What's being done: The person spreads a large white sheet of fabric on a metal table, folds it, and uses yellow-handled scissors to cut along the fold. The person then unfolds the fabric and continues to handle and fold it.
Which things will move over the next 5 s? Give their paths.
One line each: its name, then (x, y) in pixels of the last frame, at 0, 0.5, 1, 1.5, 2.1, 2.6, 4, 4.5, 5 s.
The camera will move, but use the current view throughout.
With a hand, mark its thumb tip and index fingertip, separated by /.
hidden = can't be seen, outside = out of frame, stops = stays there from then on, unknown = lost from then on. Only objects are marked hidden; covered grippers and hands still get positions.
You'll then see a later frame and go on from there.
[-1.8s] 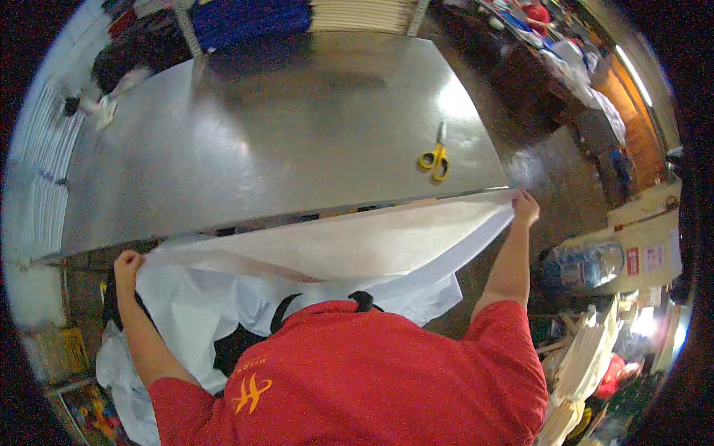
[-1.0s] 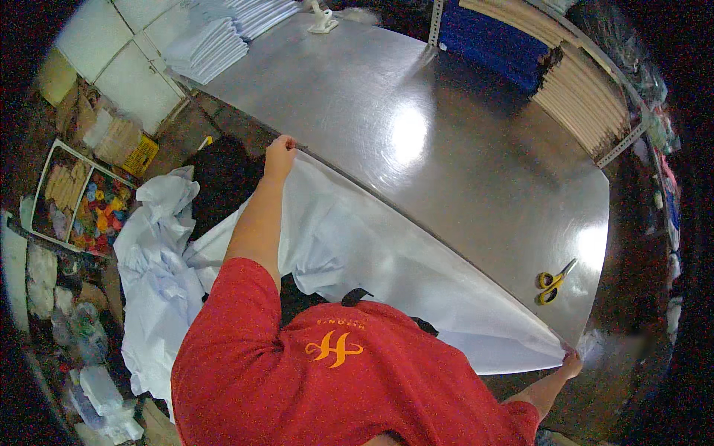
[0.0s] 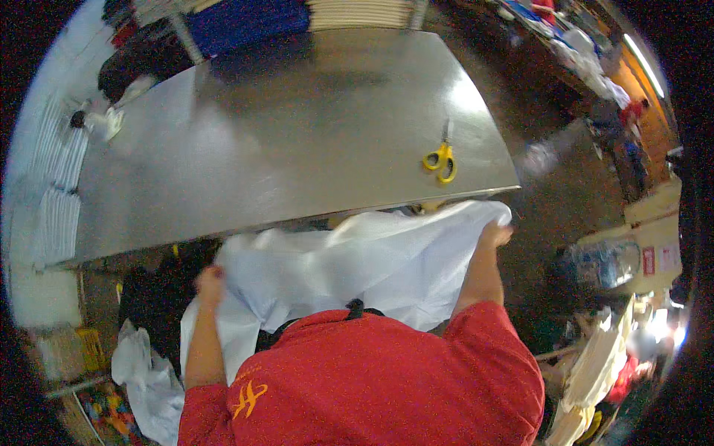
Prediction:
large white fabric sheet: (340, 268) (215, 340) (223, 325) (240, 316) (340, 256) (353, 252) (354, 248) (223, 322) (228, 316)
left hand: (217, 279)/(214, 276) (257, 289)/(254, 283) (214, 352)/(210, 344) (182, 331)/(179, 326) (190, 278)/(187, 269) (168, 282)/(165, 277) (160, 243)/(157, 244) (281, 272)/(274, 272) (244, 321)/(245, 318)
right hand: (491, 217)/(501, 219) (263, 290)/(258, 285) (318, 169)/(299, 160) (530, 164)/(533, 153) (527, 202)/(529, 205) (523, 185)/(525, 185) (521, 187)/(524, 186) (294, 272)/(284, 260) (278, 218)/(275, 217)

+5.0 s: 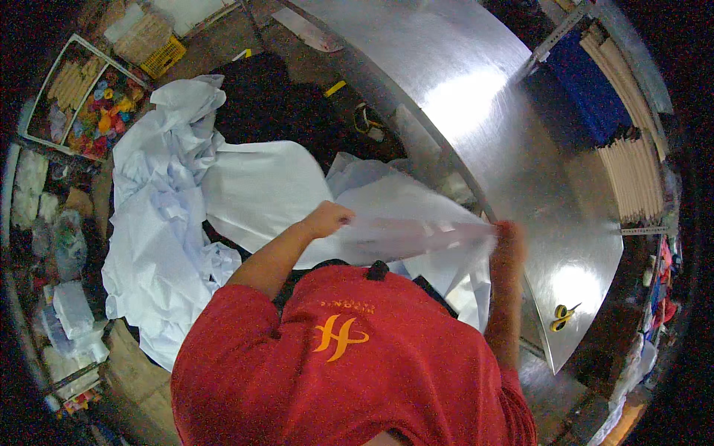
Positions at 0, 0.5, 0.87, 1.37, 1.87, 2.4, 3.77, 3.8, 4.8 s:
large white fabric sheet: (357, 212) (414, 248) (464, 271) (476, 295) (430, 233) (431, 228) (410, 257) (409, 258) (391, 247)
left hand: (346, 222)/(349, 221) (231, 186)/(234, 178) (519, 237)/(529, 241) (332, 107)/(323, 105) (364, 105)/(361, 99) (391, 102)/(381, 98) (412, 242)/(411, 234) (415, 243)/(413, 236) (255, 168)/(253, 161)
right hand: (505, 236)/(501, 230) (598, 412)/(602, 404) (543, 398)/(546, 394) (543, 380)/(542, 381) (542, 376)/(541, 377) (543, 376)/(542, 378) (466, 289)/(476, 279) (453, 283)/(466, 269) (601, 428)/(604, 427)

